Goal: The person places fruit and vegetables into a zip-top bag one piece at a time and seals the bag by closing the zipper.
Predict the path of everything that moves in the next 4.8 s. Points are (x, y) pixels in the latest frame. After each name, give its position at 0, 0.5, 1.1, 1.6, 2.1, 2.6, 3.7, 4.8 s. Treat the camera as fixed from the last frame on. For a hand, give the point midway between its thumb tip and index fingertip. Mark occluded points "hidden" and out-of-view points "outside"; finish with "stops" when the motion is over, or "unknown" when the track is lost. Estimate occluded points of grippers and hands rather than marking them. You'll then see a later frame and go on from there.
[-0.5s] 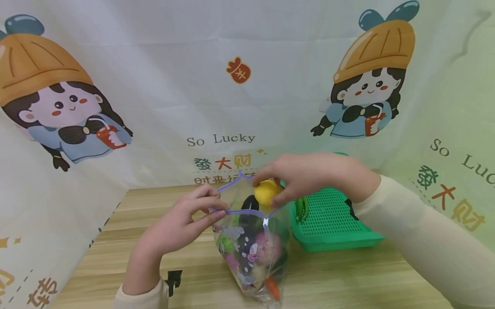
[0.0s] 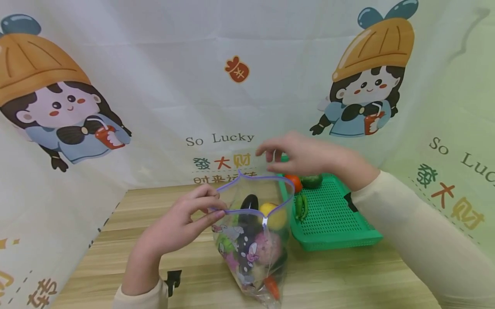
red tomato: (293, 184) (293, 184) (292, 183) (293, 183) (298, 189) (300, 195) (280, 141) (234, 217)
right hand: (256, 165) (276, 147) (280, 171) (281, 182) (288, 182) (284, 187) (264, 142) (234, 194)

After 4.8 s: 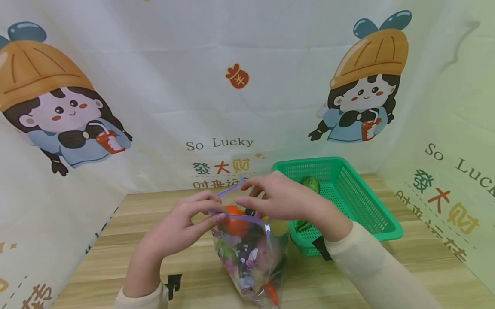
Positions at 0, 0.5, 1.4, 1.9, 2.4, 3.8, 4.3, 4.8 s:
red tomato: (234, 221) (232, 239) stops
green avocado: (310, 185) (310, 185) (310, 185) (309, 185) (313, 191) (266, 179) (261, 214) (260, 245)
left hand: (221, 214) (221, 215) (220, 215) (219, 214) (219, 214) (222, 219) (226, 224) (227, 227)
right hand: (233, 197) (238, 206) (282, 150) (296, 176) (299, 188) (255, 174) (248, 210) (255, 182)

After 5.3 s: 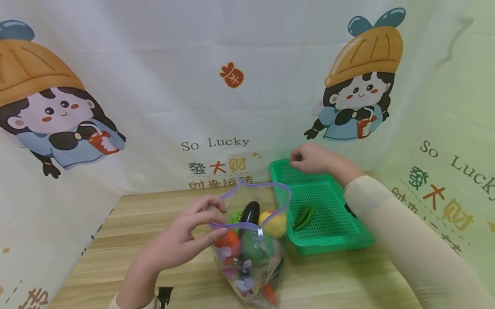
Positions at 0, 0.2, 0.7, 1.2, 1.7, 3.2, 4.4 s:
green pea pods: (303, 217) (303, 217) (303, 217) (301, 216) (305, 213) (240, 197) (231, 220)
right hand: (282, 164) (286, 183) (288, 204) (293, 211) (301, 205) (233, 192) (252, 234)

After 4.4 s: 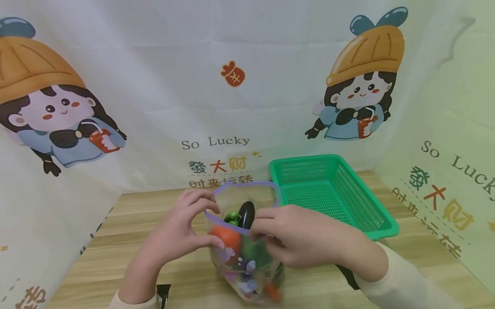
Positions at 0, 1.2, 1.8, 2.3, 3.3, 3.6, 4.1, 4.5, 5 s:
clear printed zip-top bag with purple zipper: (247, 244) (250, 254) (245, 250) (247, 257) (257, 269) (255, 269) (253, 265) stops
left hand: (216, 225) (205, 209) (170, 221) (206, 221) (259, 232) (251, 232) (249, 226) (239, 228) (205, 226)

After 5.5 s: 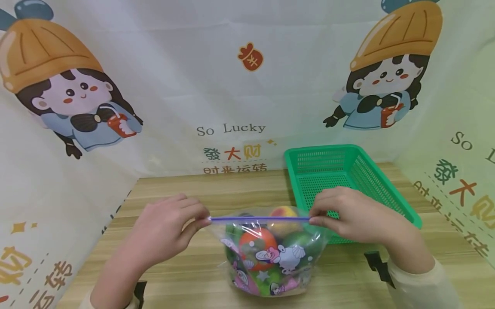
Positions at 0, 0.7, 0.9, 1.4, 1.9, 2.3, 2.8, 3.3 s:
yellow peach: (284, 220) (284, 220) (282, 218) (269, 207) (260, 183) hidden hidden hidden
red tomato: (257, 247) (257, 247) (258, 247) (248, 232) (240, 197) (235, 183) (233, 168) (228, 179)
green avocado: (298, 245) (298, 245) (298, 244) (286, 225) (274, 194) (262, 179) (264, 177) (257, 182)
clear printed zip-top bag with purple zipper: (269, 252) (269, 250) (268, 250) (258, 239) (251, 216) (247, 208) (243, 195) (235, 193)
left hand: (207, 217) (208, 217) (205, 219) (199, 206) (202, 177) (206, 174) (221, 180) (209, 192)
right hand: (301, 220) (299, 216) (297, 214) (286, 196) (293, 192) (294, 194) (294, 196) (293, 200)

